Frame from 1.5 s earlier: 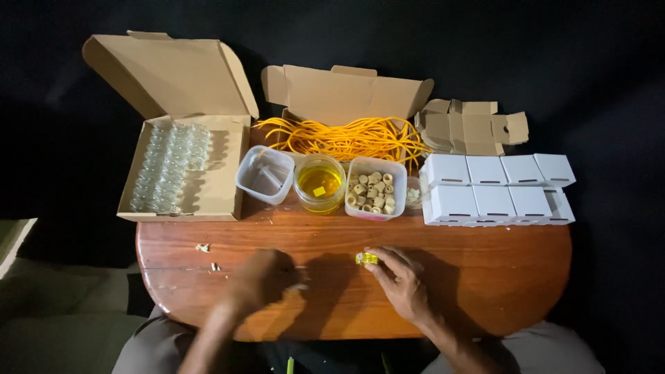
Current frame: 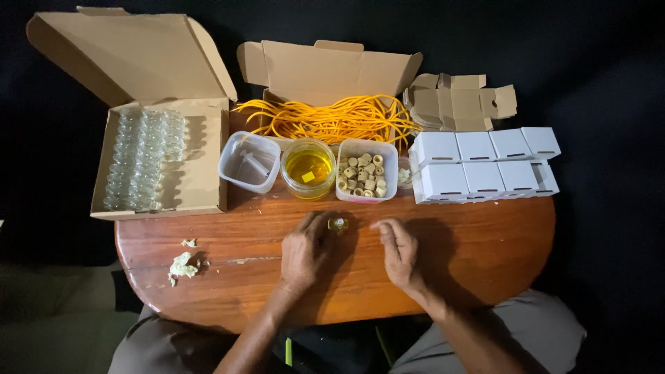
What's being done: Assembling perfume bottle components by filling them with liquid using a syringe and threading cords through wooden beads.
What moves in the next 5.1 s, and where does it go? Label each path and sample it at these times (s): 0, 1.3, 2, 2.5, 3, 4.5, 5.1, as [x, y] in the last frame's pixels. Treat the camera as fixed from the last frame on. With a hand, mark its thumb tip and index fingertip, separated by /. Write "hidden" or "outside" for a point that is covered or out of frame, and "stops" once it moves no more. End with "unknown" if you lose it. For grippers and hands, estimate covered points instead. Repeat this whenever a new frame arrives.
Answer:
small glass bottle of yellow liquid: [338, 223] [321, 210] stops
wooden bottle cap: hidden hidden hidden [365, 167] [350, 239] [349, 279] [348, 253]
single orange cord: hidden hidden hidden hidden hidden [301, 65] [418, 301]
left hand: [337, 231]/[339, 217] [338, 269]/[344, 239] [341, 263]/[346, 249] unknown
right hand: [384, 224]/[371, 228] [367, 158]/[360, 161] [372, 157]/[359, 166] [368, 175]/[355, 161] [349, 243]/[343, 236] [296, 49]/[293, 41] [445, 233]/[440, 221]

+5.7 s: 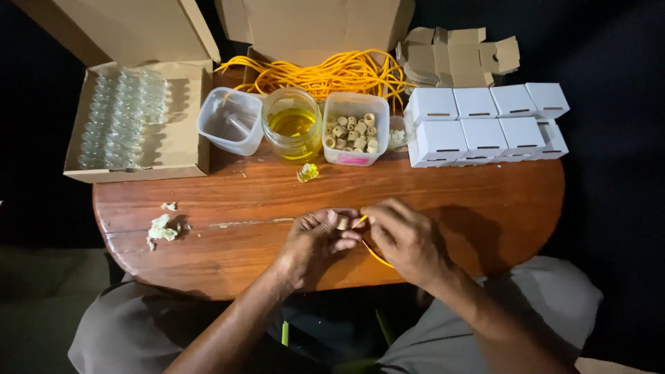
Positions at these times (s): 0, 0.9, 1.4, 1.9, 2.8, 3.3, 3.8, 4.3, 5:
wooden bottle cap: [343, 222] [338, 229] [345, 233] [343, 228] [346, 230] [352, 231] [350, 234] [351, 237] [348, 231]
single orange cord: [378, 257] [380, 260] [359, 228] [342, 247] [356, 230] [397, 279] [391, 273] [395, 278] [408, 287]
left hand: [338, 211]/[356, 214] [333, 216]/[349, 212] [339, 221]/[353, 200] [339, 221]/[356, 213] [342, 226]/[356, 210] [356, 223]/[367, 226] [347, 222]/[355, 227] stops
right hand: [375, 218]/[361, 212] [363, 222]/[353, 221] [363, 223]/[361, 226] [351, 244]/[342, 242] [364, 226]/[359, 226] [364, 225]/[364, 230] stops

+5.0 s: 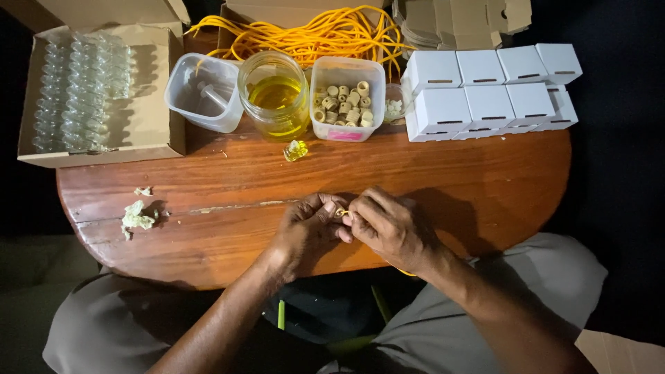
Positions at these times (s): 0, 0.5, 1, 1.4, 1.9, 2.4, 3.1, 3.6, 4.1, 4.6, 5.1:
wooden bottle cap: [340, 212] [337, 213] [334, 210] [333, 208] [334, 206] [334, 205] [331, 198] [338, 203] [336, 200] [252, 213] [279, 214]
single orange cord: [405, 272] [407, 273] [385, 266] [381, 273] [379, 270] [338, 213] [376, 269] [377, 269] [376, 269] stops
left hand: [338, 203]/[347, 204] [334, 203]/[340, 209] [332, 196]/[336, 207] [334, 194]/[338, 206] [333, 193]/[338, 200] [333, 195]/[337, 203] [329, 188]/[336, 196] [334, 197]/[345, 193] [334, 195]/[346, 189] [248, 219]/[239, 208] [273, 193]/[277, 189]
right hand: [353, 207]/[355, 217] [350, 210]/[346, 216] [343, 208]/[342, 212] [344, 201]/[341, 204] [344, 209]/[345, 212] [346, 213]/[352, 226] [351, 204]/[354, 210] [350, 200]/[353, 205] [343, 209]/[344, 213] [363, 192]/[365, 200] [361, 195]/[366, 200]

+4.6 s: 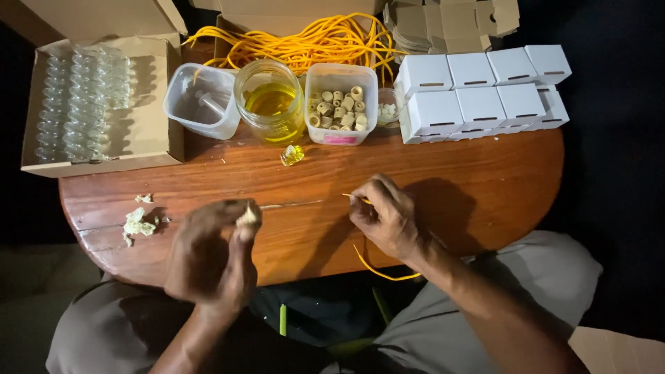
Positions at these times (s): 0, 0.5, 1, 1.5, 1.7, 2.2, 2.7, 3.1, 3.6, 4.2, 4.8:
wooden bottle cap: [249, 217] [276, 217] [296, 217] [312, 217] [323, 216] [330, 217] [332, 216] [333, 216] [334, 216] [330, 213] hidden
single orange cord: [375, 271] [373, 275] [375, 274] [384, 284] [390, 281] [380, 274] [340, 220] [339, 223] hidden hidden [391, 268]
left hand: [245, 222]/[237, 212] [270, 197]/[274, 193] [273, 202]/[270, 193] [305, 211]/[307, 204] [317, 208]/[322, 203] [325, 206]/[331, 205] [327, 207]/[331, 209] [332, 207]/[332, 206] [335, 206]/[335, 207] [328, 203]/[330, 204] [273, 198]/[269, 190]
right hand: [358, 194]/[361, 202] [357, 197]/[361, 202] [359, 196]/[363, 203] [354, 200]/[355, 207] [345, 217]/[346, 222] [346, 214]/[346, 220] [344, 214]/[348, 227] [347, 212]/[348, 231] [343, 216]/[354, 231] [337, 216]/[341, 222] [346, 195]/[354, 207]

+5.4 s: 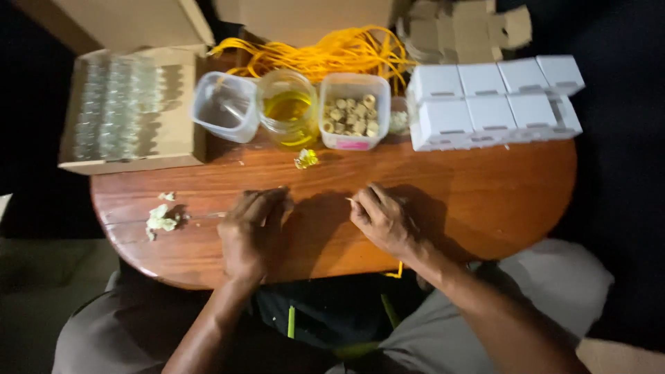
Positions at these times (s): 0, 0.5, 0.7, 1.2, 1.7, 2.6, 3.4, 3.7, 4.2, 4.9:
wooden bottle cap: hidden [321, 215] [314, 203] [332, 208] [342, 215] stops
single orange cord: [400, 270] [352, 215] [401, 267] [370, 218] [393, 271] [382, 268] [374, 262] [372, 257] stops
left hand: [292, 206]/[289, 196] [315, 205]/[316, 208] [319, 204]/[314, 196] [334, 214]/[332, 200] [351, 223]/[345, 198] [346, 214]/[342, 208] [352, 213]/[348, 206] [350, 221]/[337, 197] [351, 223]/[343, 212] [341, 204]/[343, 209]
right hand: [356, 199]/[361, 206] [351, 211]/[351, 216] [366, 193]/[366, 197] [354, 211]/[354, 214] [356, 213]/[353, 216] [351, 212]/[343, 203] [355, 211]/[354, 212] [358, 209]/[349, 207] [358, 213]/[353, 216] [353, 209]/[346, 211]

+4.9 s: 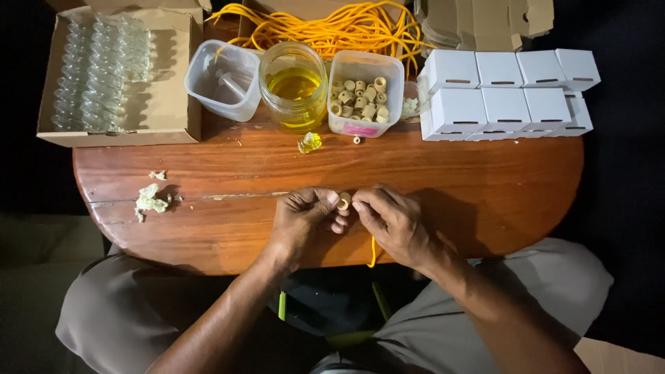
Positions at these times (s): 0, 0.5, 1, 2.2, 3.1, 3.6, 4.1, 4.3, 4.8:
wooden bottle cap: [344, 202] [348, 201] [346, 202] [346, 203] [351, 201] [361, 194] [360, 194] [362, 191] [332, 184]
single orange cord: [374, 251] [374, 251] [374, 252] [374, 248] [367, 243] [372, 241] [372, 236] [335, 195] [315, 196]
left hand: [345, 193]/[346, 198] [342, 198]/[350, 195] [343, 196]/[351, 196] [349, 199]/[353, 196] [345, 203]/[344, 199] [304, 215]/[307, 181] [282, 168]/[290, 172] [252, 159]/[258, 161] [288, 181]/[292, 179]
right hand: [359, 199]/[351, 200] [361, 199]/[356, 201] [360, 203]/[354, 200] [356, 200]/[350, 198] [353, 203]/[346, 190] [361, 203]/[359, 187] [361, 200]/[358, 186] [362, 199]/[356, 188] [350, 192]/[347, 179]

